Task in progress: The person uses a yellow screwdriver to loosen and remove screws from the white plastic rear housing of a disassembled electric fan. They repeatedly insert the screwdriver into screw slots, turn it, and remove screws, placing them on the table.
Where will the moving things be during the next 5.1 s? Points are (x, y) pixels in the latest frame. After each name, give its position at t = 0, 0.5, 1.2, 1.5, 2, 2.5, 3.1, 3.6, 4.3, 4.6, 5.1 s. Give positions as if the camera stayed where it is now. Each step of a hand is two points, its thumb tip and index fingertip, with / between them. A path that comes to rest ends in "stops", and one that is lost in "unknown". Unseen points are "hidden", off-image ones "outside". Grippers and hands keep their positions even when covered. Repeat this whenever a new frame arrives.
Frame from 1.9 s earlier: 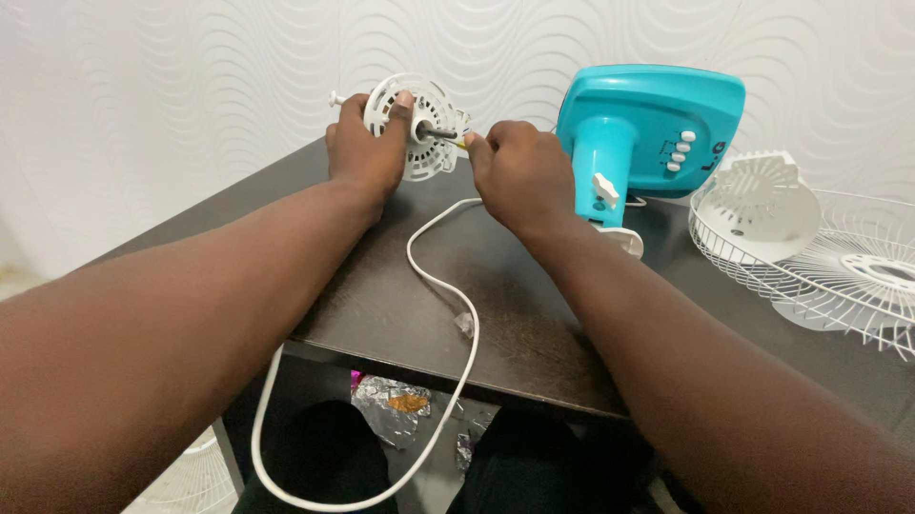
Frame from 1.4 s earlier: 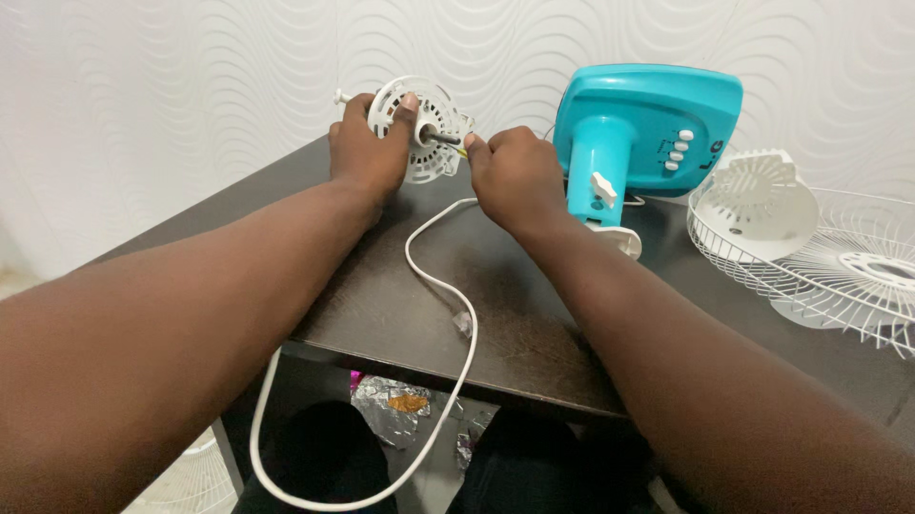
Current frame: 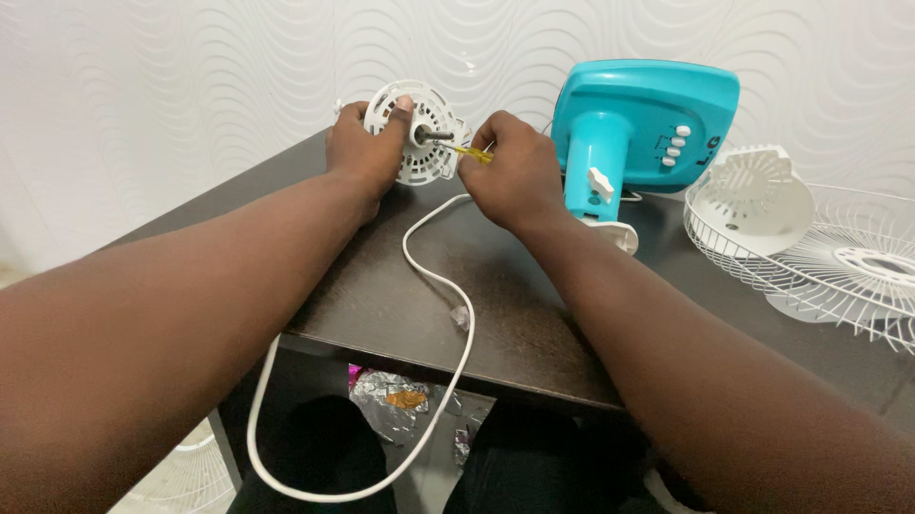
right hand: (464, 161)/(482, 152) (463, 162)/(481, 152) (460, 161)/(478, 149) (465, 162)/(479, 153) (463, 160)/(482, 154) (464, 163)/(485, 151) (461, 152)/(486, 164) (464, 158)/(485, 152) (464, 148)/(480, 180) (464, 163)/(481, 157) (463, 168)/(483, 156)

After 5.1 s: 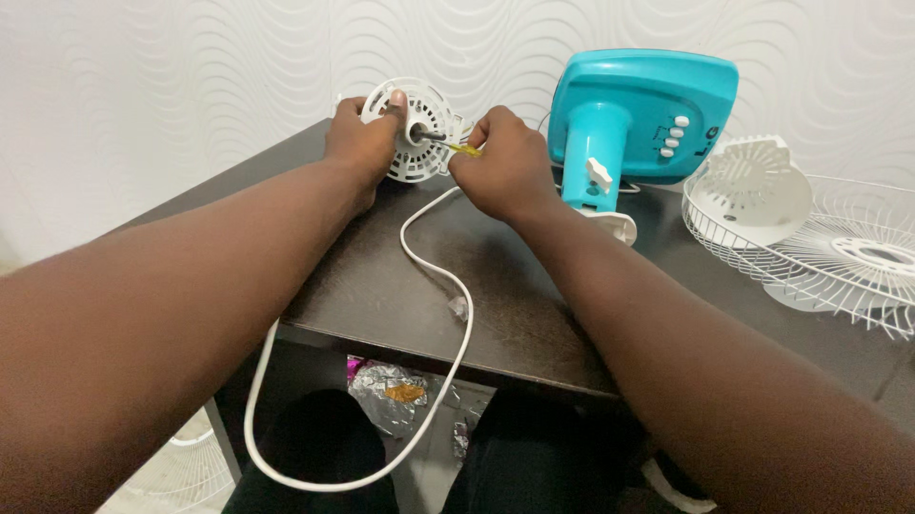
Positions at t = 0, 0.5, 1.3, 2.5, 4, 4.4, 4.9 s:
right hand: (460, 160)/(479, 148) (457, 161)/(477, 157) (449, 149)/(466, 155) (461, 154)/(465, 170) (464, 162)/(465, 177) (455, 156)/(463, 175) (458, 160)/(456, 173)

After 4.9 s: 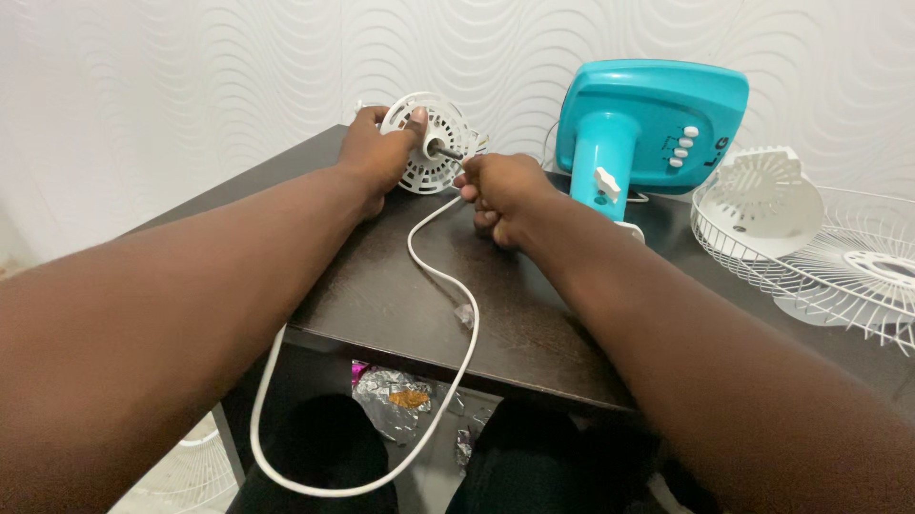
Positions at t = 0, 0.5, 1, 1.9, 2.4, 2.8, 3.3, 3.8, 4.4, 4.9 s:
yellow screwdriver: (463, 166) (460, 162) (462, 165) (464, 163) (456, 157) (459, 161) (462, 162) (494, 136) (499, 148) (498, 209)
right hand: (468, 166)/(465, 179) (464, 164)/(472, 174) (469, 171)/(461, 181) (462, 170)/(471, 171) (469, 162)/(466, 160) (467, 161)/(465, 161) (465, 169)/(463, 181) (478, 141)/(484, 168) (481, 147)/(487, 174) (491, 173)/(516, 144)

